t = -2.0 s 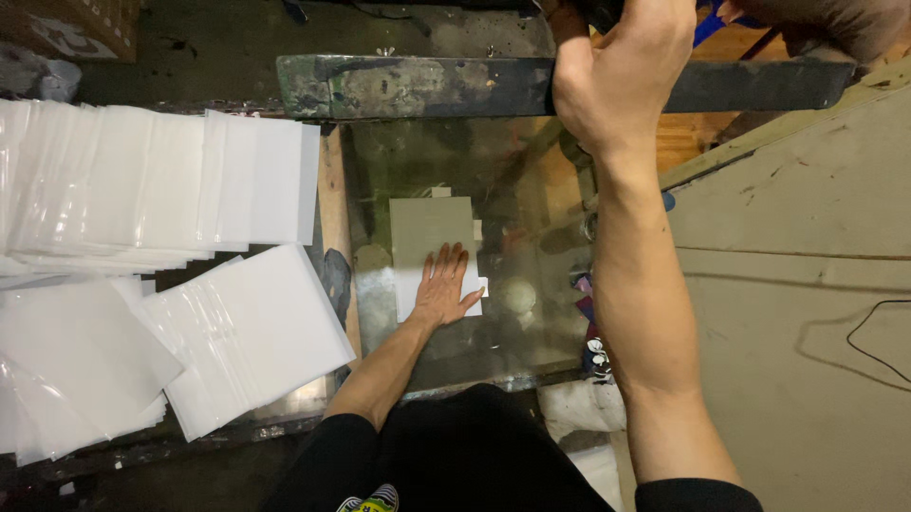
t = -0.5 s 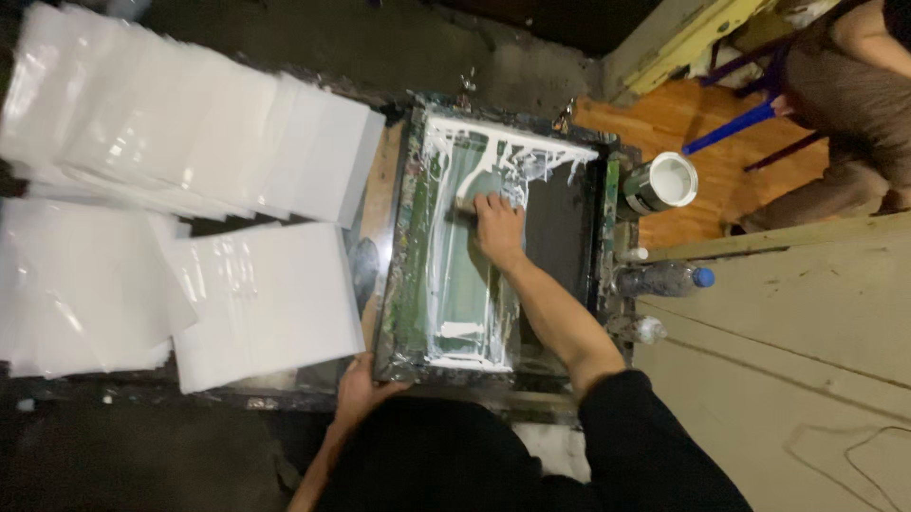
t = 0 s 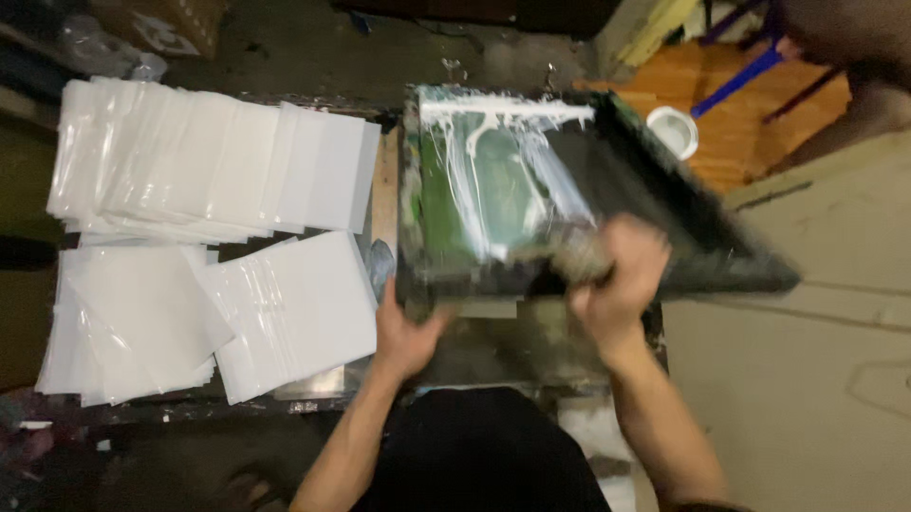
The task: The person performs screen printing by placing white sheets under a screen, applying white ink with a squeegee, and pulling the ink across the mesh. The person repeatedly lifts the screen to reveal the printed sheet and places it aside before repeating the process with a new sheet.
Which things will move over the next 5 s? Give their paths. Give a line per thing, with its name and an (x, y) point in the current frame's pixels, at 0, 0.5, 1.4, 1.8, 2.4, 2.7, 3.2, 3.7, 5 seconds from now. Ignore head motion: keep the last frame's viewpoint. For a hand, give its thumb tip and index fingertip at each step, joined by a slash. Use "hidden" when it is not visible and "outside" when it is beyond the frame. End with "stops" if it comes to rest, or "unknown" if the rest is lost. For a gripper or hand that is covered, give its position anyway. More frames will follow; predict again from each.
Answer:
hinged screen printing frame: (548, 199) (606, 120) (646, 94) (628, 89) (529, 224) (516, 239) (510, 233) (517, 230) (616, 72)
ink-stained squeegee: (584, 256) (656, 16) (670, 33) (663, 19) (513, 270) (476, 318) (477, 303) (475, 278) hidden
white plastic sheet: (481, 307) (457, 270) hidden hidden hidden hidden hidden hidden hidden
white plastic sheet: hidden hidden (478, 261) (479, 250) hidden hidden hidden hidden (300, 301)
left hand: (448, 309)/(416, 272) (411, 286)/(404, 287) (496, 307)/(492, 276) (498, 292)/(492, 263) (457, 360)/(428, 334) (444, 373)/(414, 364) (439, 377)/(409, 367) (441, 372)/(405, 375) (374, 301)/(345, 284)
right hand: (583, 266)/(590, 234) (641, 57)/outside (667, 61)/(699, 11) (652, 58)/(687, 30) (525, 289)/(519, 251) (495, 326)/(479, 301) (493, 305)/(478, 285) (493, 298)/(479, 272) (671, 43)/(704, 12)

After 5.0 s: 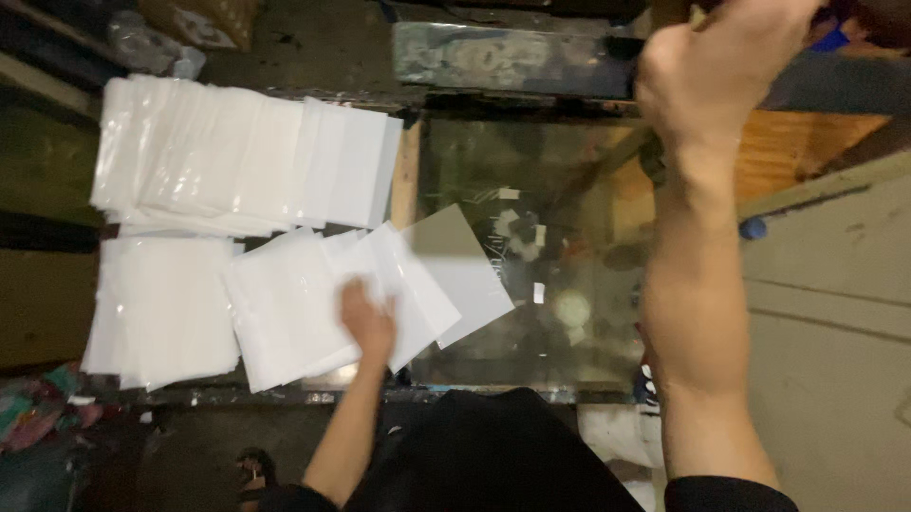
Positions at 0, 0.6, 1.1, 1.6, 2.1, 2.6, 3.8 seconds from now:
hinged screen printing frame: (641, 68) (654, 84) (641, 86) (553, 223) (535, 234) (534, 231) (581, 106)
ink-stained squeegee: hidden outside outside (531, 275) (507, 201) (499, 295) (686, 5)
white plastic sheet: (313, 299) (292, 309) (292, 309) (292, 309) hidden hidden hidden
white plastic sheet: (455, 274) (486, 255) (490, 254) hidden hidden hidden (403, 293)
left hand: (391, 296)/(363, 278) (528, 295)/(525, 260) (532, 292)/(528, 259) (463, 350)/(433, 313) (455, 375)/(429, 360) (450, 377)/(423, 358) (458, 283)/(457, 277)
right hand: (704, 35)/(742, 1) (668, 43)/(712, 24) (661, 45)/(698, 24) (547, 283)/(548, 251) (514, 222)/(506, 203) (511, 300)/(500, 276) (672, 35)/outside

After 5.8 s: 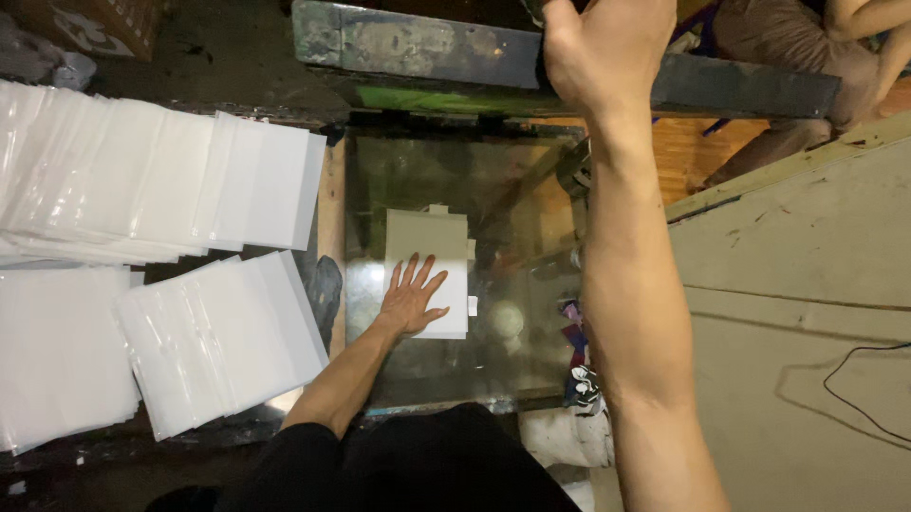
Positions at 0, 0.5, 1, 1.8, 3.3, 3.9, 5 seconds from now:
hinged screen printing frame: hidden (481, 236) (463, 263) (465, 244) (546, 162) (544, 141) (550, 154)
ink-stained squeegee: hidden (458, 326) (443, 145) (438, 330) (543, 75) (559, 40) (557, 79)
white plastic sheet: (427, 272) hidden hidden hidden (427, 277) (193, 217) hidden
white plastic sheet: hidden hidden hidden hidden hidden (410, 298) (426, 279)
left hand: (447, 308)/(444, 273) (399, 376)/(378, 354) (397, 402)/(372, 377) (395, 390)/(362, 382) (384, 282)/(376, 294) (240, 260)/(217, 258) (437, 324)/(431, 294)

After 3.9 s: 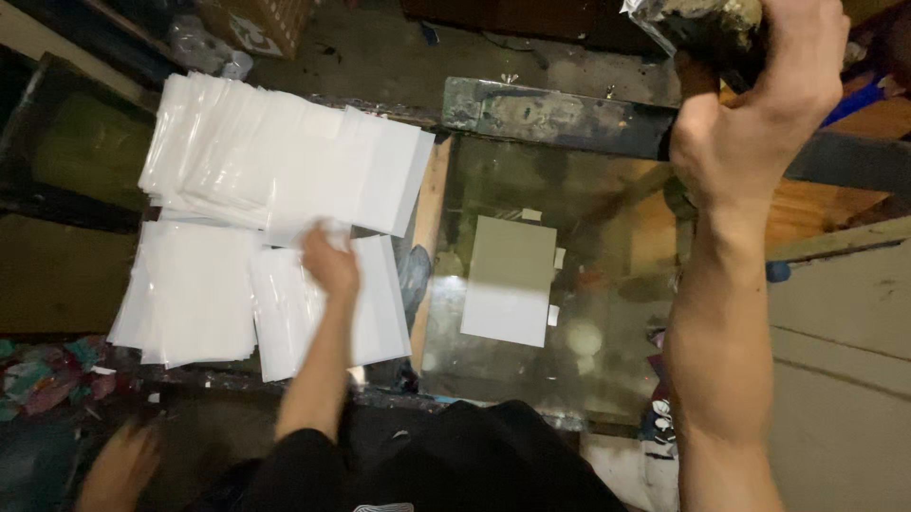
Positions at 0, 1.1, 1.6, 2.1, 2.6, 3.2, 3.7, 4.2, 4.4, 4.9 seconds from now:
hinged screen printing frame: (676, 135) (677, 152) (587, 231) (625, 228) (560, 253) (550, 253) (544, 246) (585, 234) (667, 206) (663, 118)
ink-stained squeegee: (712, 28) (698, 72) (590, 284) (620, 184) (548, 289) (523, 197) (521, 206) (582, 289) (665, 136) outside
white plastic sheet: (510, 280) (514, 273) (509, 282) (506, 290) hidden hidden hidden hidden (509, 283) (313, 244)
left hand: (346, 235)/(328, 230) (515, 322)/(512, 292) (464, 347)/(456, 318) (467, 341)/(456, 307) (470, 373)/(442, 342) (461, 391)/(434, 371) (459, 389)/(427, 359) (474, 337)/(443, 288) (475, 287)/(458, 278) (277, 283)/(260, 286)
right hand: (712, 89)/outside (690, 97)/(721, 69) (587, 324)/(607, 282) (621, 199)/(652, 171) (552, 312)/(553, 277) (538, 219)/(529, 192) (538, 219)/(527, 204) (600, 316)/(602, 280) (667, 179)/(696, 134) (727, 35)/(740, 33)

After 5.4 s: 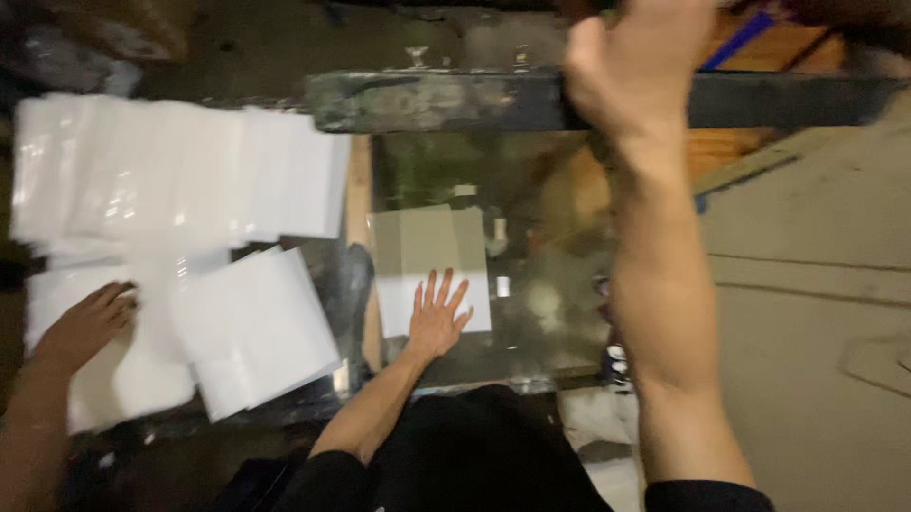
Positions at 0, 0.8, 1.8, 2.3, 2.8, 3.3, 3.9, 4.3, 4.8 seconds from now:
hinged screen printing frame: (598, 100) hidden (491, 229) (485, 234) (516, 188) (580, 89) (582, 52) (576, 79) (578, 76)
ink-stained squeegee: hidden hidden (455, 286) (451, 232) (543, 198) outside outside (608, 6) outside
white plastic sheet: (444, 270) (447, 253) hidden hidden (449, 291) (392, 257) (240, 287) stops
white plastic sheet: (394, 274) (394, 256) hidden hidden hidden (429, 266) (442, 254) (449, 253) (451, 251)
left hand: (466, 314)/(462, 283) (477, 292)/(466, 260) (430, 378)/(391, 367) (426, 375)/(393, 362) (416, 279)/(387, 255) (348, 292)/(346, 295) (441, 301)/(424, 272) (448, 296)/(433, 266) (444, 294)/(435, 265)

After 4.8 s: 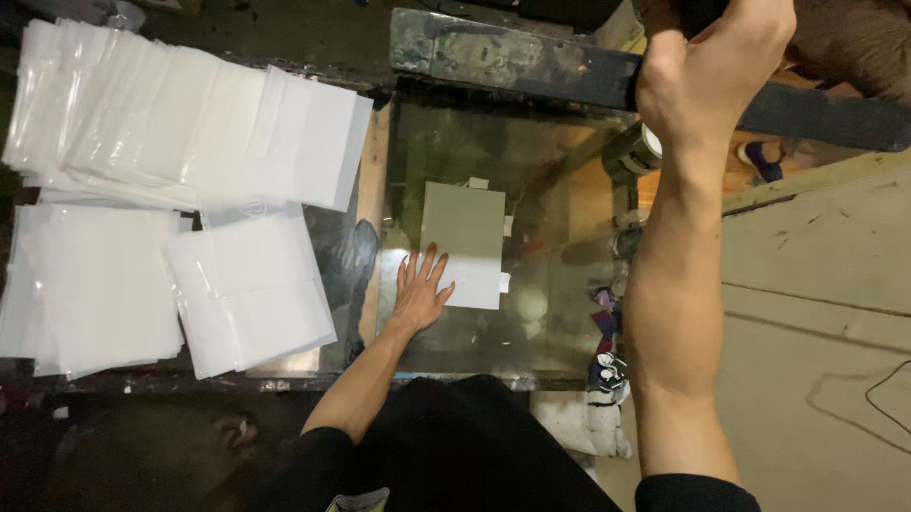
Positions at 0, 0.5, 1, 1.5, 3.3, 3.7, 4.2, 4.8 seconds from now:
hinged screen printing frame: (648, 85) (514, 212) (506, 226) (509, 216) (635, 103) (645, 130) (637, 136) (624, 139)
ink-stained squeegee: (697, 14) (498, 259) (481, 178) (469, 173) (673, 16) (661, 35) (641, 36) (647, 72)
fanned bunch of white plastic sheets: (249, 296) (249, 296) (249, 296) (249, 296) (328, 299) (359, 273) stops
left hand: (450, 285)/(446, 256) (431, 349)/(393, 329) (423, 365)/(392, 346) (423, 359)/(392, 342) (352, 309)/(289, 312) (446, 294)/(434, 258) (475, 281)/(474, 248) (481, 290)/(475, 249)
right hand: (680, 1)/(702, 1) (512, 291)/(512, 255) (491, 191)/(485, 176) (482, 181)/(480, 173) (670, 38)/(684, 1) (657, 77)/(692, 25) (633, 69)/outside (646, 81)/(673, 63)

